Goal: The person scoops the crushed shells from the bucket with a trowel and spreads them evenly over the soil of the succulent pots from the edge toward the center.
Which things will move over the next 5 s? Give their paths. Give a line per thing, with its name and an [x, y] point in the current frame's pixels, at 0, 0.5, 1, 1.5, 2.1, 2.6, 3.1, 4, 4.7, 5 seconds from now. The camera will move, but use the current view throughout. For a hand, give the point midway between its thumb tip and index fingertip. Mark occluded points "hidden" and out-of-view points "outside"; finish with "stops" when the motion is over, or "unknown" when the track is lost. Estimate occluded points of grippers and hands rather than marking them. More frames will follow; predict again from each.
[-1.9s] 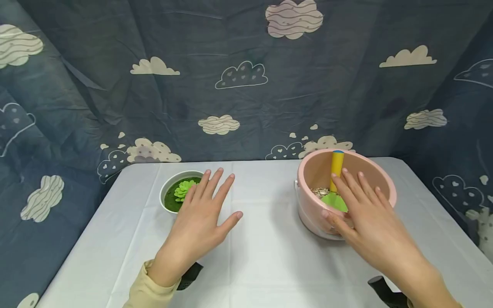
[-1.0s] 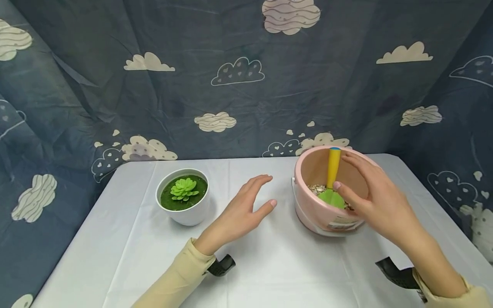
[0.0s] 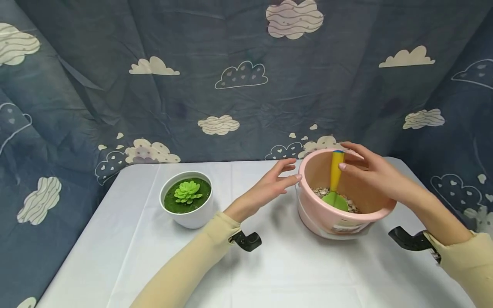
green trowel with yellow handle: [334, 187] [334, 187] [337, 188] [341, 190] [345, 179] [350, 168] [346, 167] [349, 175] stops
left hand: [305, 167] [320, 172] stops
right hand: [346, 155] [341, 156] [343, 156] [348, 164] [358, 152] [371, 147] [363, 157] stops

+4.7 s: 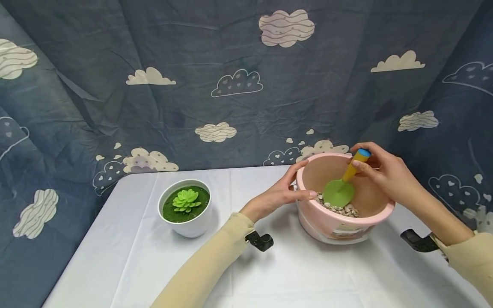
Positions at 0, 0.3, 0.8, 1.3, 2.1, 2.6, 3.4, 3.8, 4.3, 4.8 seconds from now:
green trowel with yellow handle: [346, 179] [347, 178] [351, 184] [350, 189] [349, 192] [345, 192] [339, 193] [339, 193] [331, 193] [331, 193]
right hand: [357, 159] [360, 159] [359, 162] [354, 164] [351, 165] [346, 165] [339, 165] stops

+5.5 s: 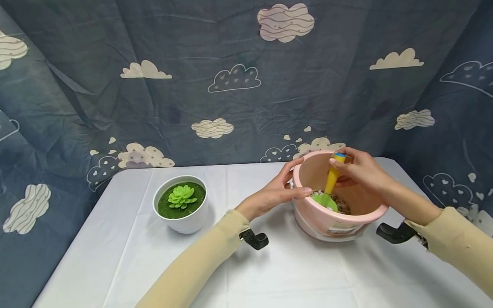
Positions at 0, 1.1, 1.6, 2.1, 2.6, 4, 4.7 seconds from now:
green trowel with yellow handle: [329, 189] [333, 187] [340, 185] [348, 188] [355, 192] [369, 189] [366, 182]
left hand: [312, 174] [312, 174] [312, 174] [312, 173] [313, 173] [313, 173] [299, 170]
right hand: [336, 160] [341, 159] [355, 155] [371, 159] [389, 168] [423, 173] [423, 169]

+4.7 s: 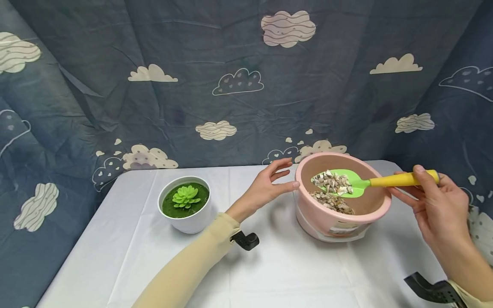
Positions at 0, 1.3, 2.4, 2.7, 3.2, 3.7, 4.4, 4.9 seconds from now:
green trowel with yellow handle: [367, 183] [331, 172] [294, 167] [287, 169] [271, 171] [250, 178] [226, 179] [217, 182]
left hand: [301, 171] [252, 173] [184, 191] [183, 195] stops
right hand: [422, 170] [380, 158] [340, 148] [330, 149] [310, 152] [288, 156] [262, 160] [251, 163]

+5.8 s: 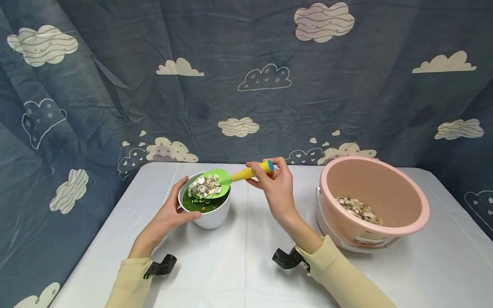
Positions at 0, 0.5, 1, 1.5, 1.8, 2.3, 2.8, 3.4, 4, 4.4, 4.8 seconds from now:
green trowel with yellow handle: [230, 179] [229, 179] [229, 180] [227, 179] [227, 179] [227, 179] [228, 180] [225, 178] [222, 178] [219, 178] [216, 178]
right hand: [264, 164] [262, 165] [262, 166] [260, 165] [260, 166] [261, 165] [262, 164] [256, 160] [251, 160] [245, 159] [241, 158]

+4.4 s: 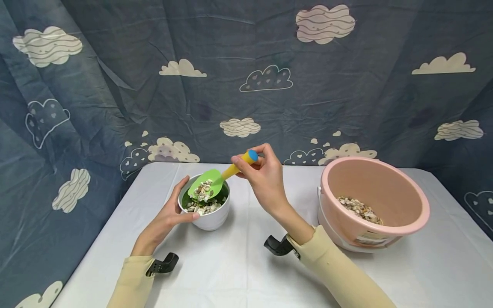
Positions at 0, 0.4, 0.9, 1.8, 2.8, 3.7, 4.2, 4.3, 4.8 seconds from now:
green trowel with yellow handle: [222, 177] [219, 177] [215, 178] [215, 177] [233, 173] [271, 179] [307, 172] [315, 171] [343, 165]
left hand: [202, 194] [202, 194] [202, 194] [201, 194] [201, 195] [195, 195] [196, 194] [198, 193] [218, 193]
right hand: [247, 159] [243, 158] [237, 158] [236, 158] [269, 160] [316, 165] [358, 160] [368, 158] [402, 152]

